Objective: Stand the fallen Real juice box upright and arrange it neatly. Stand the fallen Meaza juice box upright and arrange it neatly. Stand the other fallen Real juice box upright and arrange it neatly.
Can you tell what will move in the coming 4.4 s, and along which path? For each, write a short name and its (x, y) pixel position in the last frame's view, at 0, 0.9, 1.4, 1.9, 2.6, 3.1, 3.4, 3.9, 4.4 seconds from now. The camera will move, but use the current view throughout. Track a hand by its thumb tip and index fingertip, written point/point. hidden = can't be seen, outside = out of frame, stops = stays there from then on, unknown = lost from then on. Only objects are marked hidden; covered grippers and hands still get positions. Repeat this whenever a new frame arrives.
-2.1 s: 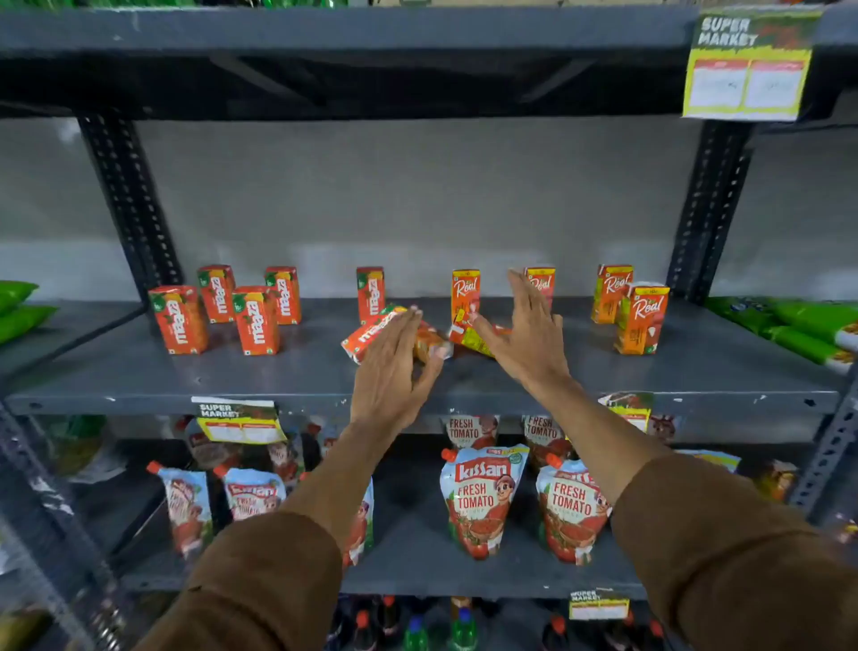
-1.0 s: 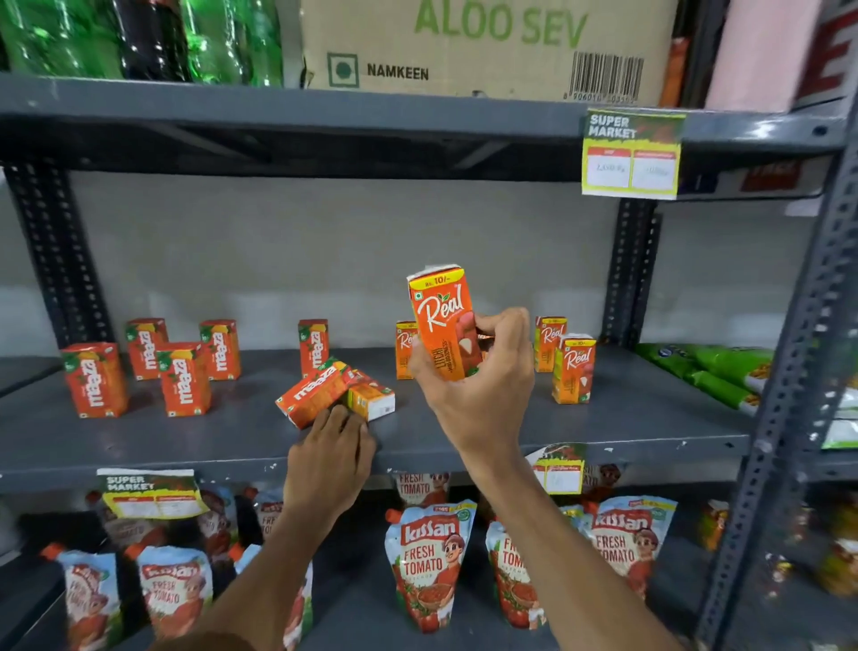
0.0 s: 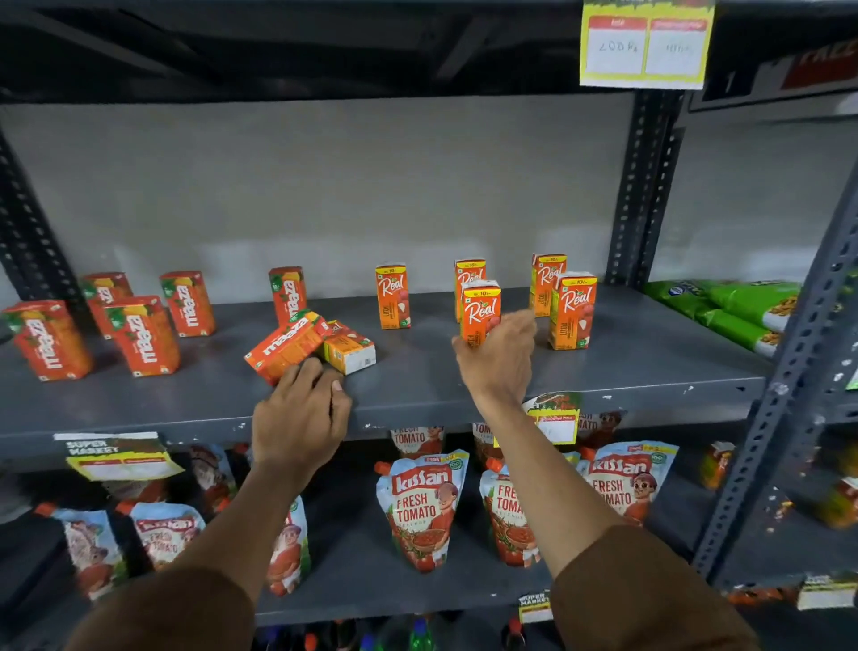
red Maaza juice box: (287, 346) (270, 344) (154, 293) (247, 331) (256, 335) stops
orange Real juice box: (346, 348) (346, 348) (346, 348) (346, 348) (346, 348) (327, 345) (332, 342) (271, 271) (333, 300)
left hand: (333, 381)/(331, 389) (199, 395)/(212, 388) (202, 399)/(209, 392) (202, 392)/(211, 381) (202, 392)/(213, 387) (282, 387)/(291, 387) (284, 389)/(293, 383) (290, 391)/(297, 373) (286, 391)/(297, 374)
right hand: (453, 332)/(511, 313) (259, 348)/(254, 373) (124, 311)/(134, 285) (240, 340)/(254, 325) (258, 348)/(285, 320) (318, 359)/(343, 357) (324, 358)/(349, 340) (233, 314)/(306, 295) (301, 335)/(359, 317)

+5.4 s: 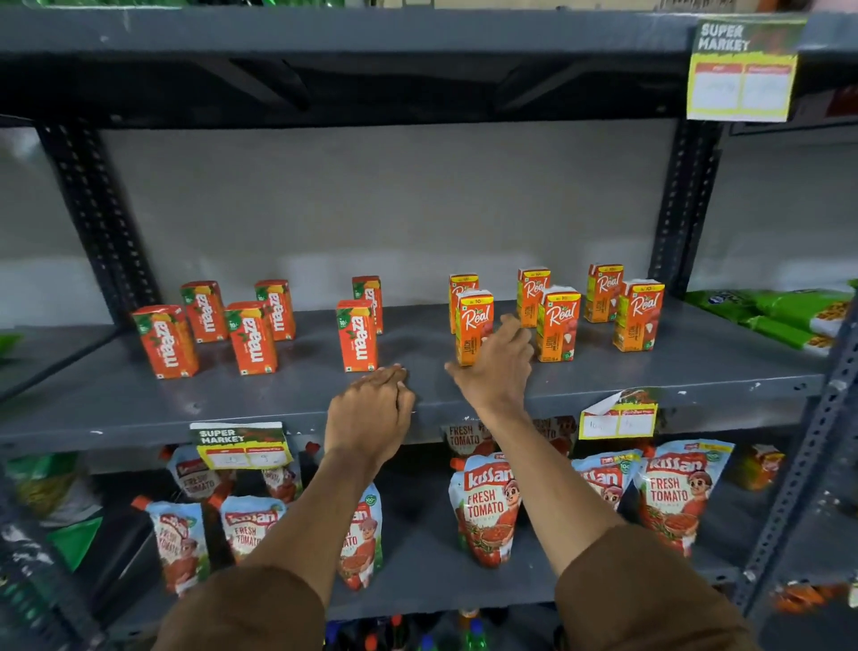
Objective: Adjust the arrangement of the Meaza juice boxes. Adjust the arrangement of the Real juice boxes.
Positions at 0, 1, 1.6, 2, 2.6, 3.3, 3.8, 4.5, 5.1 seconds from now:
left hand: (402, 383)/(401, 369) (188, 341)/(116, 332) (189, 362)/(140, 349) (189, 363)/(141, 350) (201, 351)/(159, 329) (383, 354)/(323, 326) (384, 351)/(339, 331) (386, 347)/(341, 331) (402, 335)/(364, 308)
right hand: (447, 361)/(500, 320) (201, 351)/(270, 316) (217, 366)/(265, 335) (213, 366)/(261, 337) (218, 348)/(272, 305) (438, 340)/(517, 307) (448, 351)/(482, 328) (447, 349)/(481, 323) (469, 338)/(519, 290)

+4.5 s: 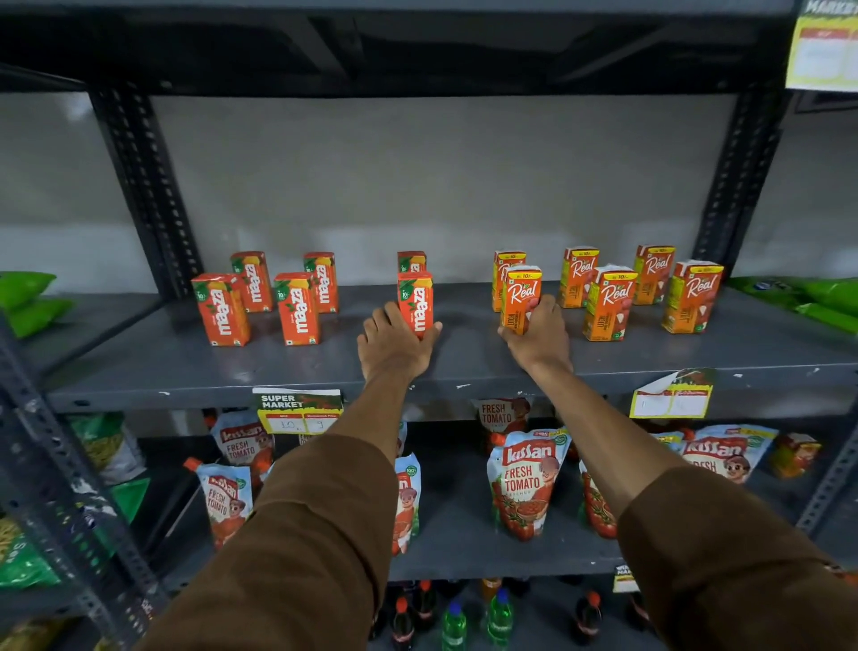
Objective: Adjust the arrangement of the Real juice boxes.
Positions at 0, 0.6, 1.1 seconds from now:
left hand: (439, 322)/(392, 305) (463, 310)/(427, 281) (649, 311)/(583, 287)
right hand: (499, 326)/(532, 302) (529, 314)/(582, 268) (664, 313)/(736, 280)

